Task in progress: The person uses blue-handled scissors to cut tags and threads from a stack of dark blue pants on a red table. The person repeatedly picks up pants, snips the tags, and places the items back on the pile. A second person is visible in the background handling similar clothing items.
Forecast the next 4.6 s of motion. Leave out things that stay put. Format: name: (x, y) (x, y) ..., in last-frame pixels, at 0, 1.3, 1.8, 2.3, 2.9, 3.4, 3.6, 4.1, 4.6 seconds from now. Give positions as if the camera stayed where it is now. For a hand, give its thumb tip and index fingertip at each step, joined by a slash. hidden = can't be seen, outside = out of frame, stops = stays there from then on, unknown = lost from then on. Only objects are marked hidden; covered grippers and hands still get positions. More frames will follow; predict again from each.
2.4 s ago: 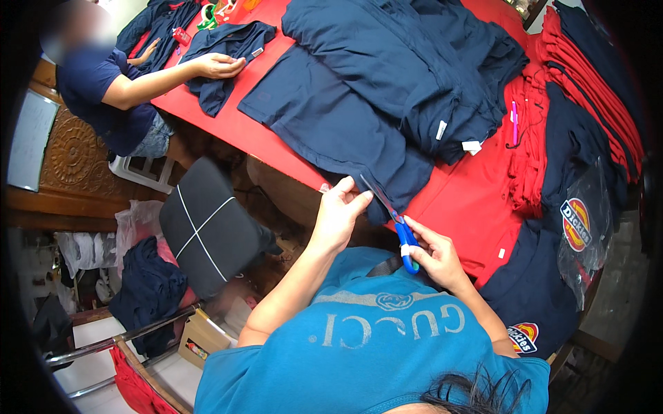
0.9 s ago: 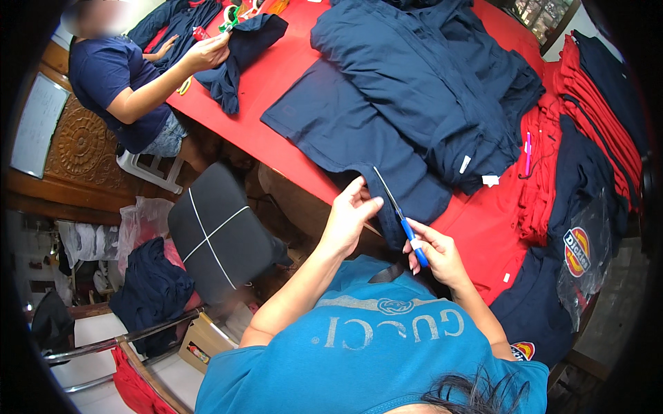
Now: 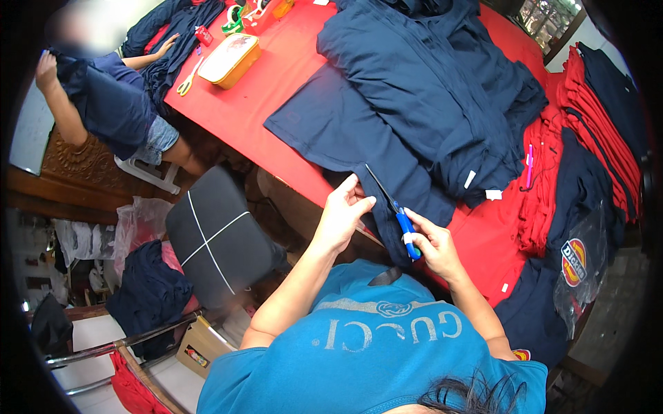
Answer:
blue-handled scissors: (399, 212) (370, 184) (360, 172) (359, 169) (362, 176) (362, 150) (382, 179) (541, 177) (522, 229)
dark blue pants: (352, 143) (340, 129) (337, 122) (335, 122) (334, 122) (341, 129) (346, 142) (429, 99) (418, 102)
left hand: (372, 193)/(374, 183) (351, 171)/(352, 154) (341, 163)/(341, 148) (337, 167)/(336, 151) (339, 169)/(336, 153) (278, 119)/(292, 115) (255, 108)/(255, 112) (353, 14)/outside (401, 97)/(390, 71)
right hand: (407, 240)/(406, 214) (384, 211)/(382, 184) (373, 202)/(373, 174) (376, 198)/(374, 169) (381, 200)/(374, 182) (369, 182)/(371, 155) (392, 211)/(390, 180) (526, 196)/(540, 177) (512, 175)/(519, 162)

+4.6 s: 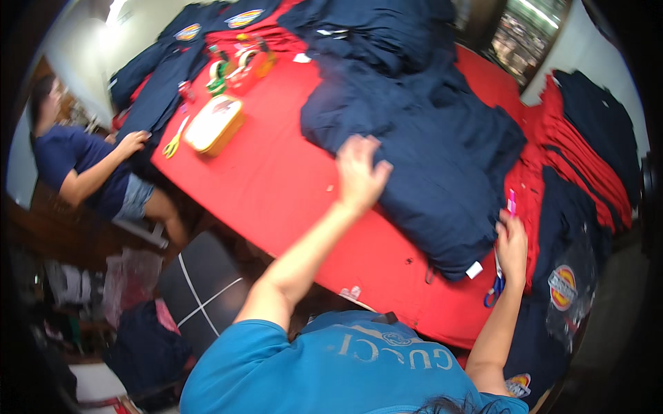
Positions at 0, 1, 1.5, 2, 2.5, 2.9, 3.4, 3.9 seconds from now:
dark blue pants: (404, 171) (388, 211) hidden hidden hidden hidden hidden hidden
stack of dark blue pants: (414, 166) (395, 208) (413, 189) (399, 149) (401, 57) (415, 87) stops
dark blue pants: hidden hidden hidden hidden (439, 212) (439, 212) (436, 184) (418, 183)
thin black fabric strip: (429, 272) (429, 272) (429, 272) (429, 272) (425, 268) (423, 264) (419, 259) (527, 231)
left hand: (386, 167)/(376, 142) (336, 284)/(374, 268) (378, 205)/(389, 189) (111, 172)/(149, 114) (292, 141)/(291, 128) (400, 308)/(418, 268) (395, 210)/(385, 169) (385, 250)/(397, 217)
right hand: (496, 228)/(503, 214) (390, 319)/(380, 283) (460, 189)/(451, 177) (516, 86)/(507, 76) (454, 69)/(459, 63) (470, 285)/(467, 284) (418, 267)/(425, 255) (529, 241)/(526, 229)

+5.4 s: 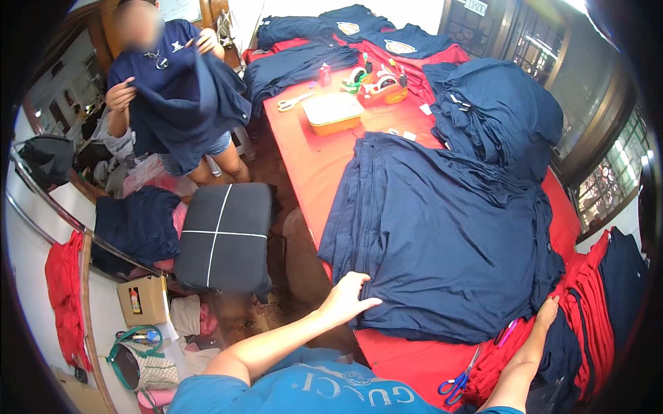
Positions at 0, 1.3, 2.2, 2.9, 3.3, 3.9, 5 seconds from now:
blue-handled scissors: (461, 378) (461, 378) (470, 376) (442, 352) (412, 312) (412, 317) (389, 350)
dark blue pants: (451, 243) (451, 243) (457, 248) (454, 255) (451, 244) (448, 256) (453, 256)
left hand: (377, 299)/(366, 280) (257, 227)/(250, 223) (394, 274)/(380, 269) (385, 281)/(386, 265) (374, 314)/(382, 306) (385, 108)/(389, 72) (364, 314)/(369, 309)
right hand: (551, 298)/(552, 299) (350, 398)/(357, 390) (454, 387)/(477, 381) (429, 365)/(446, 352) (398, 324)/(415, 315) (399, 329)/(416, 318) (373, 366)/(393, 350)

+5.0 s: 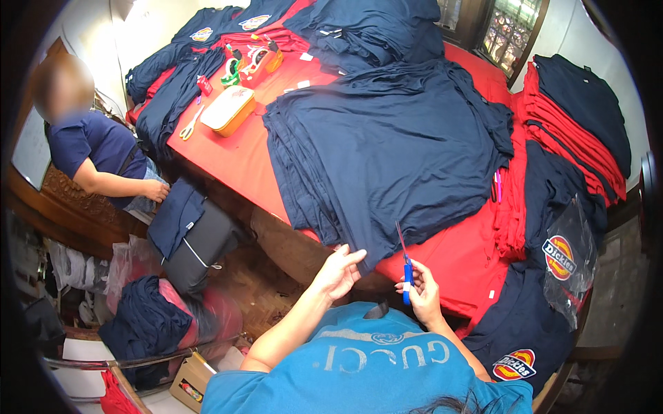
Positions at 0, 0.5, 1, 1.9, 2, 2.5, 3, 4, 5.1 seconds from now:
blue-handled scissors: (407, 264) (406, 266) (386, 274) (407, 259) (405, 256) (390, 115) (544, 173) (417, 262) (418, 276)
dark blue pants: (399, 155) (399, 153) (396, 160) (392, 163) (390, 163) (405, 156) (453, 140) stops
dark blue pants: hidden hidden hidden hidden hidden hidden (363, 177) (374, 192) (359, 177)
left hand: (363, 248)/(363, 242) (321, 197)/(339, 201) (351, 232)/(352, 219) (387, 274)/(389, 265) (380, 271)/(383, 265) (337, 255)/(339, 250) (364, 248)/(347, 240) (339, 242)/(335, 249) (282, 127)/(274, 118)
right hand: (406, 286)/(410, 262) (403, 288)/(409, 264) (392, 302)/(398, 273) (403, 280)/(410, 257) (409, 281)/(415, 253) (392, 129)/(390, 121) (534, 178)/(542, 175) (418, 285)/(419, 261) (417, 300)/(413, 269)

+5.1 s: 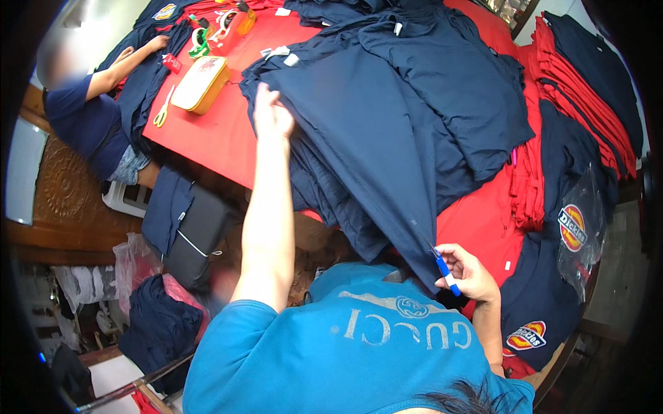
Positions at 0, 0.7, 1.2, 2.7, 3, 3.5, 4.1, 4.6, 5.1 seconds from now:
blue-handled scissors: (440, 262) (396, 192) (377, 180) (374, 151) (366, 144) (357, 131) (349, 120) (345, 116) (362, 111)
dark blue pants: (368, 145) (377, 132) (376, 131) (383, 125) (382, 122) (379, 117) (380, 113) stops
left hand: (272, 93)/(261, 83) (353, 159)/(336, 158) (349, 156)/(349, 145) (351, 132)/(347, 115) (345, 125)/(339, 106) (338, 115)/(333, 96) (330, 107)/(325, 88) (322, 102)/(319, 88) (316, 97)/(305, 74)
right hand: (438, 286)/(433, 251) (401, 221)/(404, 193) (390, 207)/(392, 178) (387, 178)/(385, 156) (378, 167)/(377, 141) (370, 154)/(369, 130) (363, 142)/(360, 120) (358, 137)/(356, 113) (375, 127)/(368, 112)

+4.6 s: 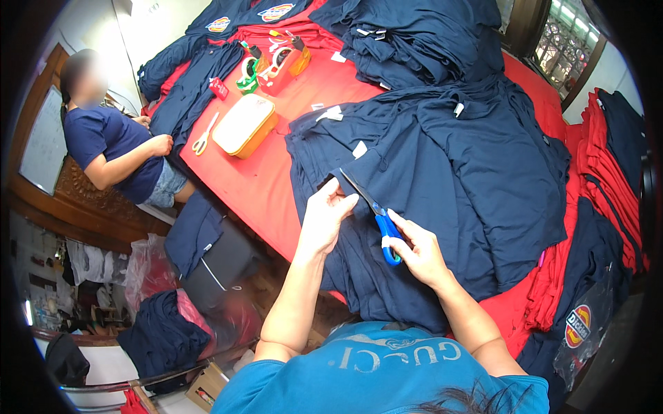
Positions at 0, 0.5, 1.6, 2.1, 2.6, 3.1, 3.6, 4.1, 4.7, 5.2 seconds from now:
blue-handled scissors: (379, 213) (398, 211) (438, 289) (442, 319) (423, 330) (481, 318) (506, 303) (420, 312) (408, 362) (384, 362)
dark blue pants: (416, 199) (416, 197) (402, 212) (401, 218) (393, 204) (430, 211) (503, 187) stops
dark blue pants: hidden hidden hidden hidden hidden (361, 236) (361, 236) (399, 245) (407, 261) (400, 246)
left hand: (358, 199)/(356, 180) (352, 192)/(342, 157) (363, 162)/(361, 142) (363, 220)/(359, 212) (314, 161)/(301, 148) (381, 64)/(382, 62) (371, 212)/(358, 206) (380, 324)/(364, 319) (392, 353)/(386, 352) (356, 255)/(366, 249)
right hand: (389, 239)/(391, 211) (408, 235)/(403, 210) (429, 320)/(444, 292) (435, 344)/(454, 315) (429, 346)/(436, 323) (475, 322)/(487, 294) (493, 320)/(512, 294) (416, 333)/(429, 307) (412, 373)/(419, 359) (405, 368)/(391, 351)

